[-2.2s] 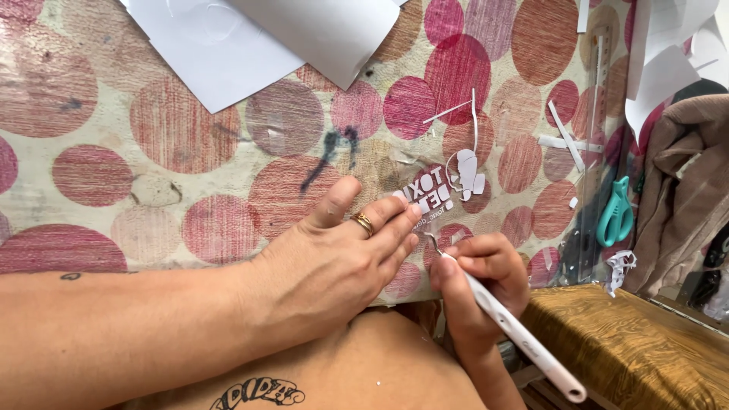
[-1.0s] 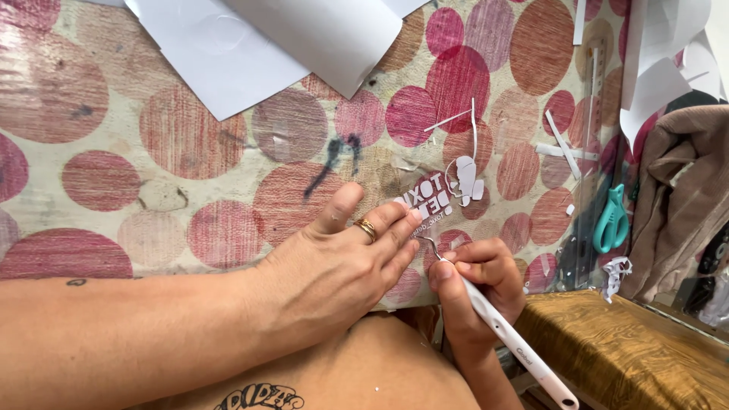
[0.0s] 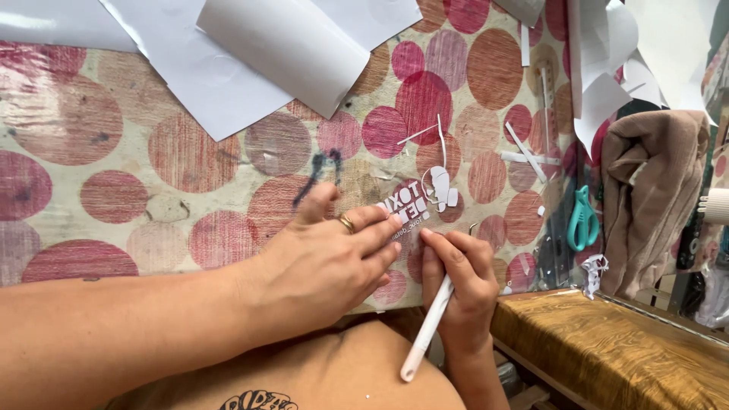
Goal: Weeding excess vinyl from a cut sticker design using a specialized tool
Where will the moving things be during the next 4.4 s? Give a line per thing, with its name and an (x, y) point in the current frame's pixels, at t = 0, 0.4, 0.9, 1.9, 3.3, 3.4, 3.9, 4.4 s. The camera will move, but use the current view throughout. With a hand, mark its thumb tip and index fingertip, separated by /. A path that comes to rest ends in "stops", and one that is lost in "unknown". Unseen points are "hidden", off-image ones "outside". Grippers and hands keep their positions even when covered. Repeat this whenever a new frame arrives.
white weeding hook tool: (434, 313) (440, 313) (430, 312) (518, 268) (496, 253) stops
left hand: (383, 277)/(394, 245) (411, 224)/(408, 227) (375, 159)/(391, 148) (388, 225)/(410, 187) (381, 228)/(405, 183) stops
right hand: (430, 246)/(430, 230) (433, 247)/(432, 232) (422, 252)/(430, 246) (447, 236)/(464, 229) (432, 224)/(449, 230) (432, 223)/(449, 230) (437, 225)/(453, 231) (434, 227)/(453, 235)

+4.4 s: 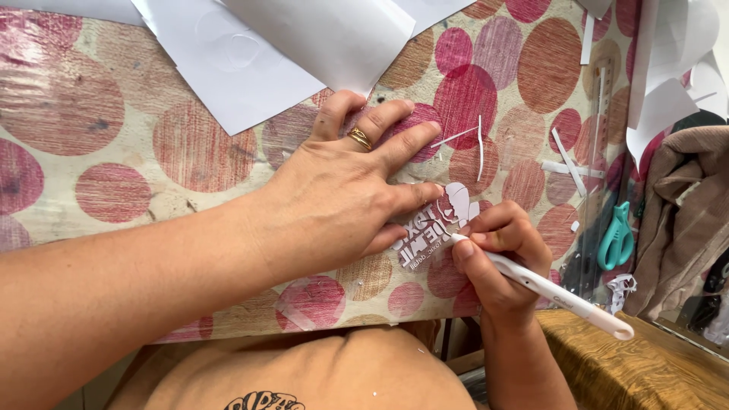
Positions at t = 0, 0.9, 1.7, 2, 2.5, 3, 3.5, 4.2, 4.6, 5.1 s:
white weeding hook tool: (535, 282) (560, 292) (519, 324) (523, 333) (522, 326) (534, 321) (567, 296) (527, 353) (523, 363) (541, 331)
white vinyl decal on clear backing: (434, 225) (438, 228) (433, 225) (436, 230) (432, 269) (432, 259) (420, 242) stops
left hand: (405, 237)/(434, 191) (406, 242)/(442, 191) (424, 237)/(432, 201) (429, 227)/(425, 224) (429, 259)/(404, 245) (418, 351)/(412, 329) (389, 318)/(388, 301) stops
right hand: (462, 242)/(483, 252) (511, 270)/(523, 272) (476, 285)/(487, 287) (480, 293)/(487, 294) (490, 295)/(499, 292) (493, 282)/(502, 277) (525, 259)/(532, 254) (451, 299)/(471, 315) (442, 303)/(464, 317) (453, 293)/(472, 305)

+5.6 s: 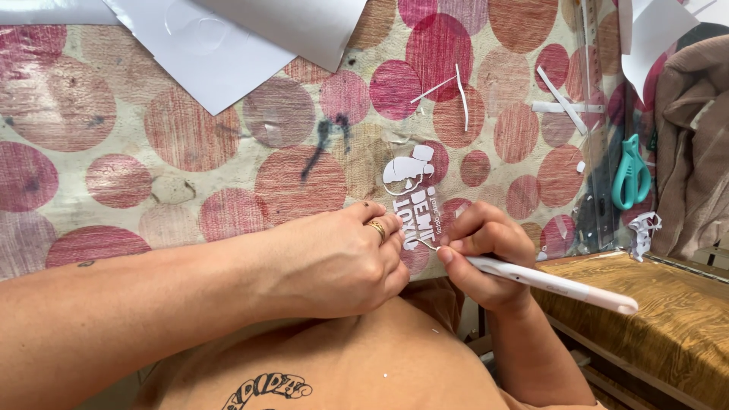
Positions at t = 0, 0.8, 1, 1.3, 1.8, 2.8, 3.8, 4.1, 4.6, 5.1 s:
white weeding hook tool: (535, 278) (543, 278) (541, 277) (540, 278) (552, 273) (544, 286) (546, 293) (551, 281) (544, 258) (577, 275)
white vinyl decal on clear backing: (412, 200) (411, 199) (412, 199) (413, 199) (413, 200) (424, 190) (439, 190) (452, 184) (451, 184) (447, 229)
left hand: (394, 274)/(387, 262) (394, 273)/(388, 261) (394, 270)/(389, 259) (392, 272)/(387, 260) (395, 271)/(392, 257) (405, 248)/(399, 244) (427, 256)/(416, 251) (398, 281)/(390, 285) (449, 316)/(413, 297) (116, 382)/(115, 364)
right hand: (441, 248)/(464, 256) (443, 254)/(471, 260) (444, 252)/(469, 256) (443, 252)/(469, 258) (449, 259)/(477, 262) (507, 233)/(517, 237) (511, 259)/(517, 256) (533, 252)/(528, 255) (558, 239)/(538, 229) (591, 258)/(575, 254)

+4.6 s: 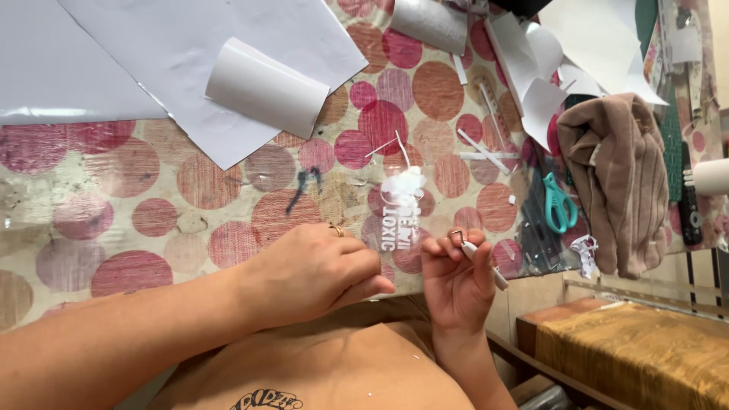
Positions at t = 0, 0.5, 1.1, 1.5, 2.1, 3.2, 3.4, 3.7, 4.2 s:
white weeding hook tool: (482, 262) (501, 267) (508, 281) (508, 272) (507, 277) (508, 252) (508, 250) (517, 251) (556, 250)
white vinyl decal on clear backing: (402, 212) (412, 256) (434, 285) (437, 278) (435, 278) (415, 233) (415, 233) (414, 233) (406, 240)
left hand: (388, 284)/(365, 279) (134, 365)/(136, 347) (70, 365)/(73, 370) (99, 365)/(100, 373) outside/(25, 385) (366, 248)/(378, 230) (362, 249)/(379, 232) (369, 239)/(377, 237) (362, 224)/(378, 215)
right hand: (488, 245)/(473, 240) (506, 251)/(496, 250) (501, 261)/(493, 261) (499, 250)/(490, 252) (499, 254)/(491, 255) (511, 235)/(499, 240) (510, 234)/(500, 238) (524, 236)/(511, 243) (542, 240)/(533, 235)

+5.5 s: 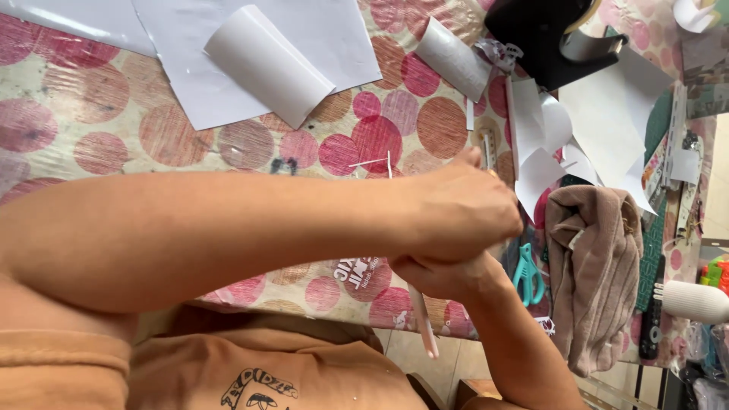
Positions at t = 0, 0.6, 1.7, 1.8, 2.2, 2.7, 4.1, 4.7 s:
white weeding hook tool: (419, 310) (470, 318) (487, 215) (480, 208) (441, 211) (433, 217) (433, 224) (432, 213)
white vinyl decal on clear backing: (355, 271) (355, 271) (307, 198) (304, 193) (303, 187) stops
left hand: (469, 222)/(475, 233) (478, 192)/(477, 181) (308, 177)/(314, 190) (314, 175)/(315, 188) (308, 209)/(318, 193) (309, 212)/(314, 194) (304, 218)/(318, 190) (304, 221)/(318, 190)
right hand: (390, 238)/(400, 247) (427, 260)/(432, 266) (424, 204)/(437, 196) (415, 199)/(429, 194) (379, 208)/(396, 208) (371, 213)/(391, 213) stops

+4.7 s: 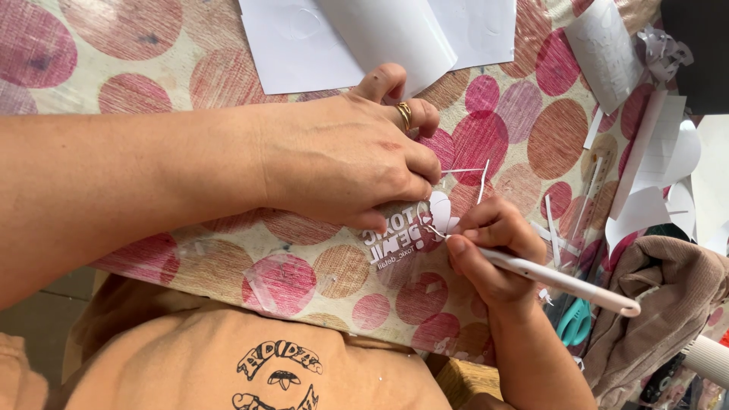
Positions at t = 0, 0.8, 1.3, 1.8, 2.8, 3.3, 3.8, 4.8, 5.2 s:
white weeding hook tool: (535, 272) (541, 272) (551, 305) (437, 297) (571, 282) (478, 272) (476, 270) (566, 248) (568, 260)
left hand: (371, 234)/(397, 200) (372, 233)/(399, 200) (368, 233)/(394, 201) (370, 226)/(395, 200) (374, 232)/(384, 198) (367, 228)/(387, 200) (366, 227)/(385, 197) (365, 227)/(383, 196) (361, 219)/(381, 196)
right hand: (454, 237)/(481, 250) (456, 242)/(481, 255) (486, 245)/(489, 233) (417, 241)/(418, 230) (566, 203)/(571, 198) (458, 203)/(465, 192) (454, 205)/(464, 194) (563, 186)/(569, 181) (571, 183)/(572, 176)

